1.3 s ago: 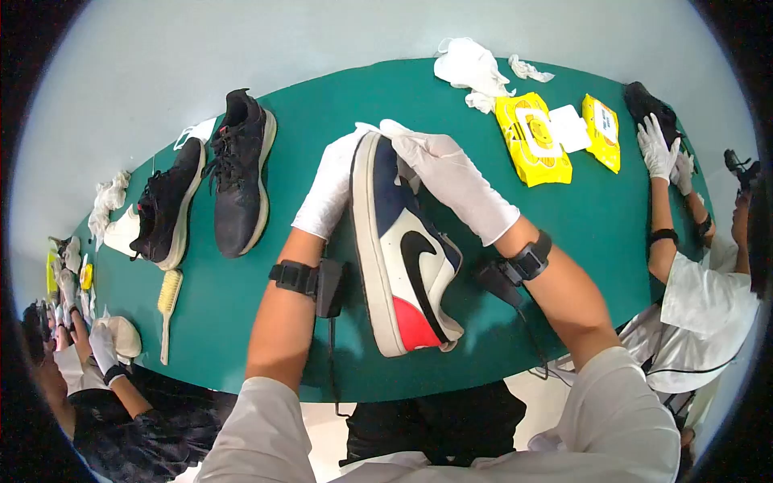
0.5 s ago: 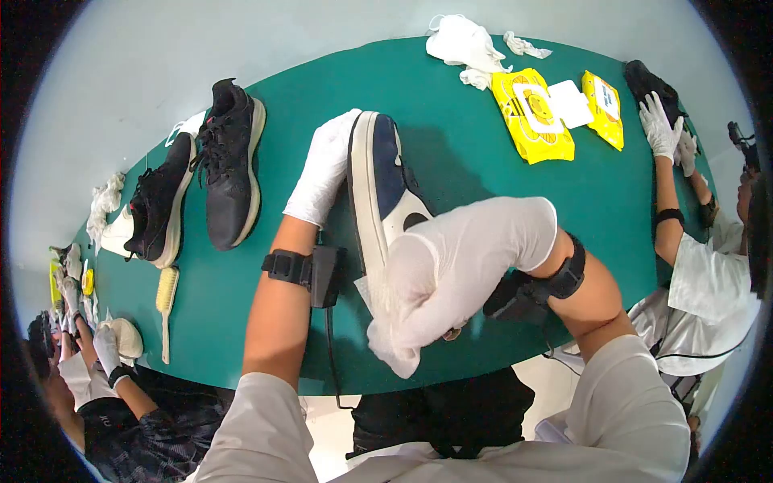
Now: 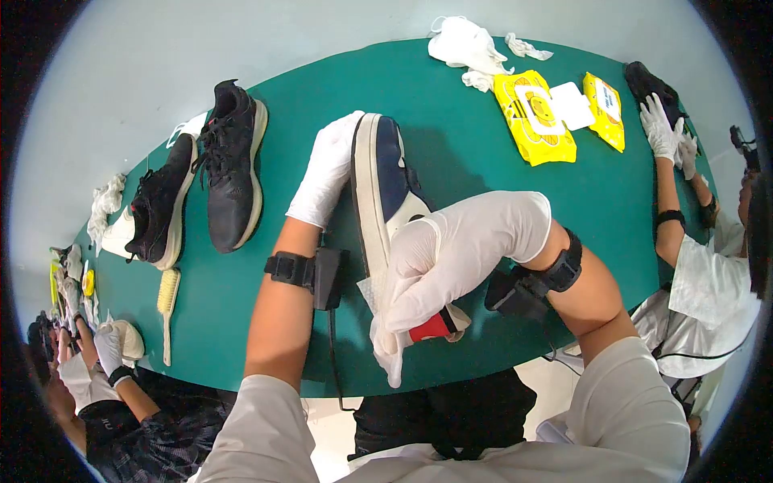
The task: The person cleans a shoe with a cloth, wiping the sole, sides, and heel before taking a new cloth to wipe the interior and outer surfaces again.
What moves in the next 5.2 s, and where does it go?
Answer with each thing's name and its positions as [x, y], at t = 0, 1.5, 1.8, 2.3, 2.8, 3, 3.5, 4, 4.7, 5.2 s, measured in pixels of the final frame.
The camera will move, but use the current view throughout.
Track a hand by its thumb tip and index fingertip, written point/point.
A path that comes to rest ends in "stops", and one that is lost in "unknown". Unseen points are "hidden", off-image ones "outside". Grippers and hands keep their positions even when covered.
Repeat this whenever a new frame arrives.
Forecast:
white, navy and red sneaker: [389, 227] hidden hidden [408, 235] [403, 233] [400, 234] [406, 235] [404, 230] [410, 226] [417, 220]
white wet wipe: [384, 332] [344, 186] [370, 219] [382, 181] [346, 187] [370, 184] [365, 175] [352, 158] [371, 140] [362, 125]
right hand: [398, 330]/[401, 344] [427, 60]/[339, 110] [397, 142]/[357, 142] [410, 133]/[407, 131] [401, 143]/[384, 126] [419, 140]/[411, 136] [397, 123]/[401, 141] [391, 182]/[413, 164] [409, 93]/[417, 93] [363, 46]/[367, 44]

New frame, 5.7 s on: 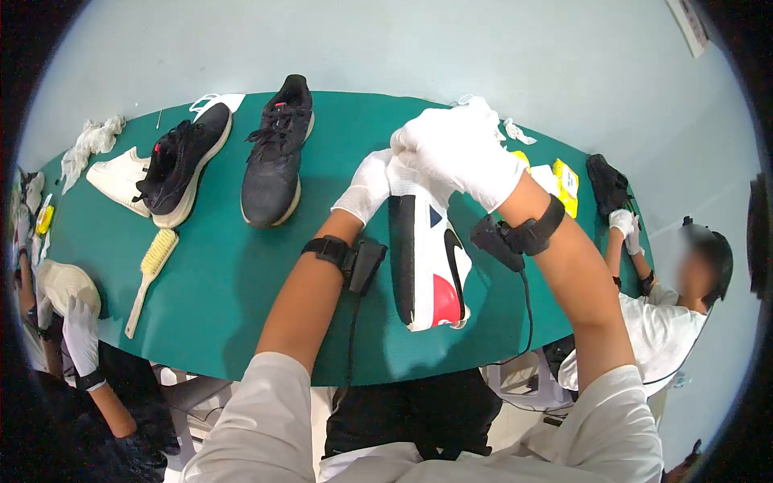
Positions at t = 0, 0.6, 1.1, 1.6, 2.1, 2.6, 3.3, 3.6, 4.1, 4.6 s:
white, navy and red sneaker: [428, 237] [427, 239] [427, 240] [427, 240] [426, 240] [426, 237] [478, 231] stops
white wet wipe: [417, 181] [413, 171] [421, 173] [418, 174] [416, 172] [422, 176] [497, 177] [511, 139] [510, 135] [519, 147]
left hand: [395, 149]/[408, 146] [411, 166]/[415, 163] [413, 165]/[417, 161] [414, 167]/[418, 162] [411, 168]/[415, 165] [404, 156]/[410, 158] [481, 172]/[484, 137] [483, 133]/[477, 124] [478, 108]/[473, 106] [492, 117]/[495, 116]
right hand: [411, 158]/[409, 152] [441, 199]/[442, 183] [445, 210]/[446, 199] [439, 200]/[442, 194] [438, 192]/[448, 195] [443, 178]/[445, 181] [526, 158]/[522, 143] [541, 127]/[540, 112] [539, 130]/[535, 115] [554, 120]/[538, 125]

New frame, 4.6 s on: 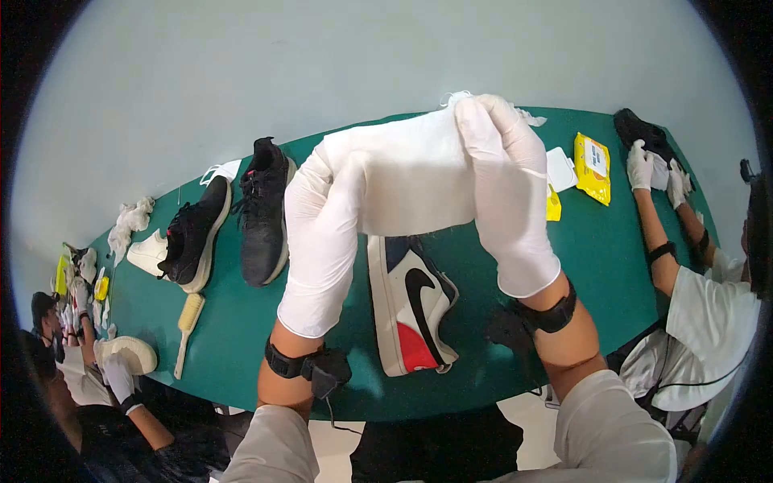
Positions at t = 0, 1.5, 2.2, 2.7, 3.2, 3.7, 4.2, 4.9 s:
white wet wipe: [411, 173] [406, 163] [416, 172] [457, 215] [437, 292] [390, 273] [427, 294] [423, 306]
left hand: [353, 152]/[373, 142] [334, 156]/[340, 143] [328, 172]/[330, 138] [160, 208]/[376, 107] [430, 350]/[378, 101] unknown
right hand: [465, 107]/[454, 122] [479, 104]/[471, 109] [498, 109]/[489, 107] [471, 153]/[458, 143] [386, 230]/[395, 223] [380, 231]/[400, 240] [375, 247]/[386, 237] [370, 248]/[377, 235]

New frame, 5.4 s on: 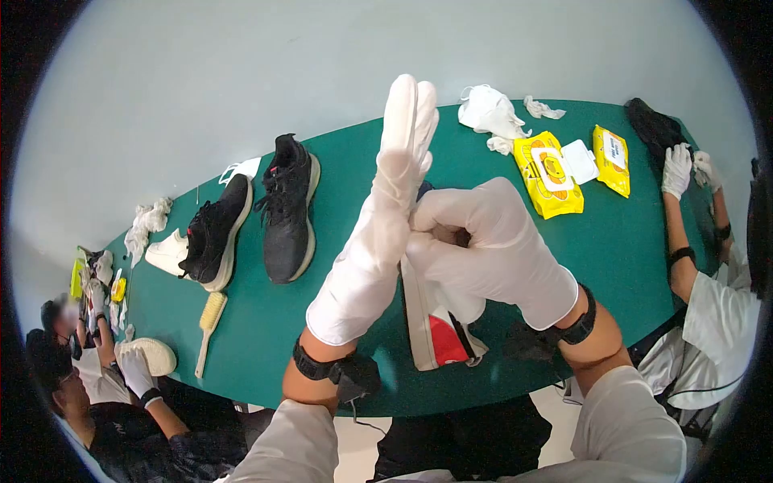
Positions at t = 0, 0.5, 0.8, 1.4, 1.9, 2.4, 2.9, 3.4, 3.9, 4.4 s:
white, navy and red sneaker: [429, 293] [429, 293] [429, 293] [429, 293] [429, 293] [429, 293] [429, 293] [429, 293] [447, 294] [435, 271]
white wet wipe: [459, 302] [438, 309] [427, 310] [454, 256] [437, 171] [432, 210] [495, 121] [451, 175] [427, 180] [405, 209]
left hand: [333, 216]/[397, 83] [453, 202]/[486, 172] [297, 150]/[405, 82] [327, 129]/[410, 106] [384, 150]/[400, 149] [430, 177]/[441, 174] [383, 157]/[368, 130] [367, 205]/[315, 158] [444, 346]/[444, 313] [411, 302]/[415, 262]
right hand: [410, 245]/[426, 242] [407, 251]/[406, 242] [393, 266]/[408, 275] [448, 192]/[432, 193] [478, 127]/[471, 115] [442, 189]/[430, 130] [496, 108]/[488, 99] [461, 147]/[446, 153] [426, 182]/[406, 176] [415, 230]/[395, 211]

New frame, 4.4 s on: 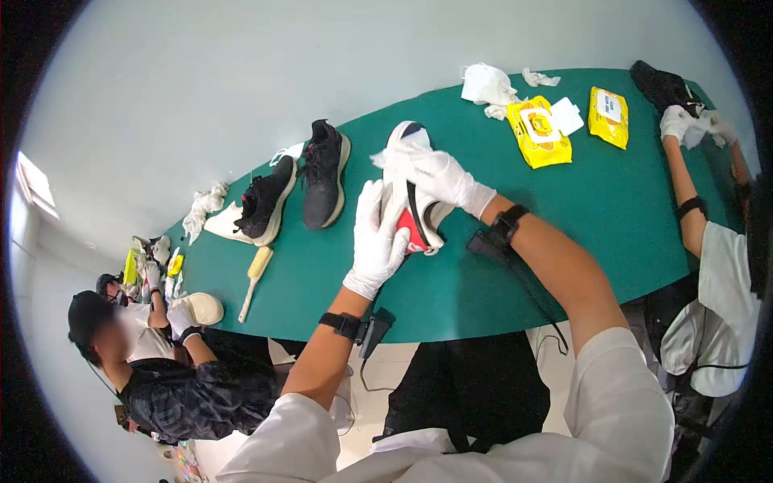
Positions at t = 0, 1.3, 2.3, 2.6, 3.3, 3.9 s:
white, navy and red sneaker: [413, 196] [412, 185] [408, 196] [409, 195] [387, 196] [398, 202]
white wet wipe: [396, 157] [410, 247] [526, 147] [498, 157] [469, 96] [378, 139]
left hand: [404, 230]/[402, 193] [387, 210]/[382, 185] [365, 203]/[360, 186] [373, 179]/[377, 169] [361, 162]/[366, 144] [368, 161]/[372, 163]
right hand: [405, 172]/[389, 159] [414, 291]/[401, 278] [549, 130]/[527, 122] [520, 135]/[502, 129] [485, 80]/[475, 75] [373, 142]/[369, 149]

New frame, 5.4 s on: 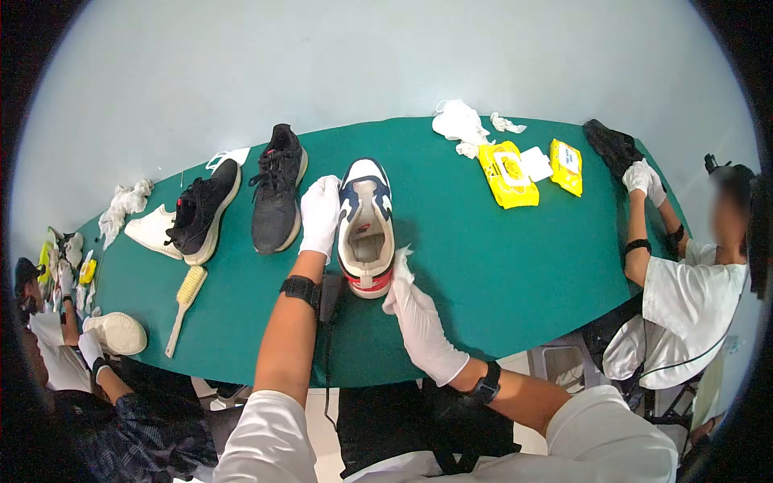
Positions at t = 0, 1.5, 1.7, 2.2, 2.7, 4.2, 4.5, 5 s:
white, navy and red sneaker: [366, 227] [438, 206] [428, 193] [410, 171] [408, 170] [416, 181] [407, 175] [423, 169]
white wet wipe: [399, 272] [470, 116] [468, 108] [477, 115] [470, 131] [507, 84] [462, 142] [399, 149]
left hand: [331, 180]/[338, 186] [390, 230]/[389, 219] [369, 189]/[372, 174] [344, 155]/[354, 157] [341, 154]/[359, 159] [338, 157]/[359, 163] [331, 160]/[351, 165] [340, 157]/[357, 163]
right hand: [399, 283]/[387, 297] [490, 122]/[478, 99] [481, 122]/[485, 102] [502, 101]/[498, 88] [461, 143]/[464, 142] [514, 83]/[503, 83] [456, 135]/[464, 149] [372, 167]/[369, 159]

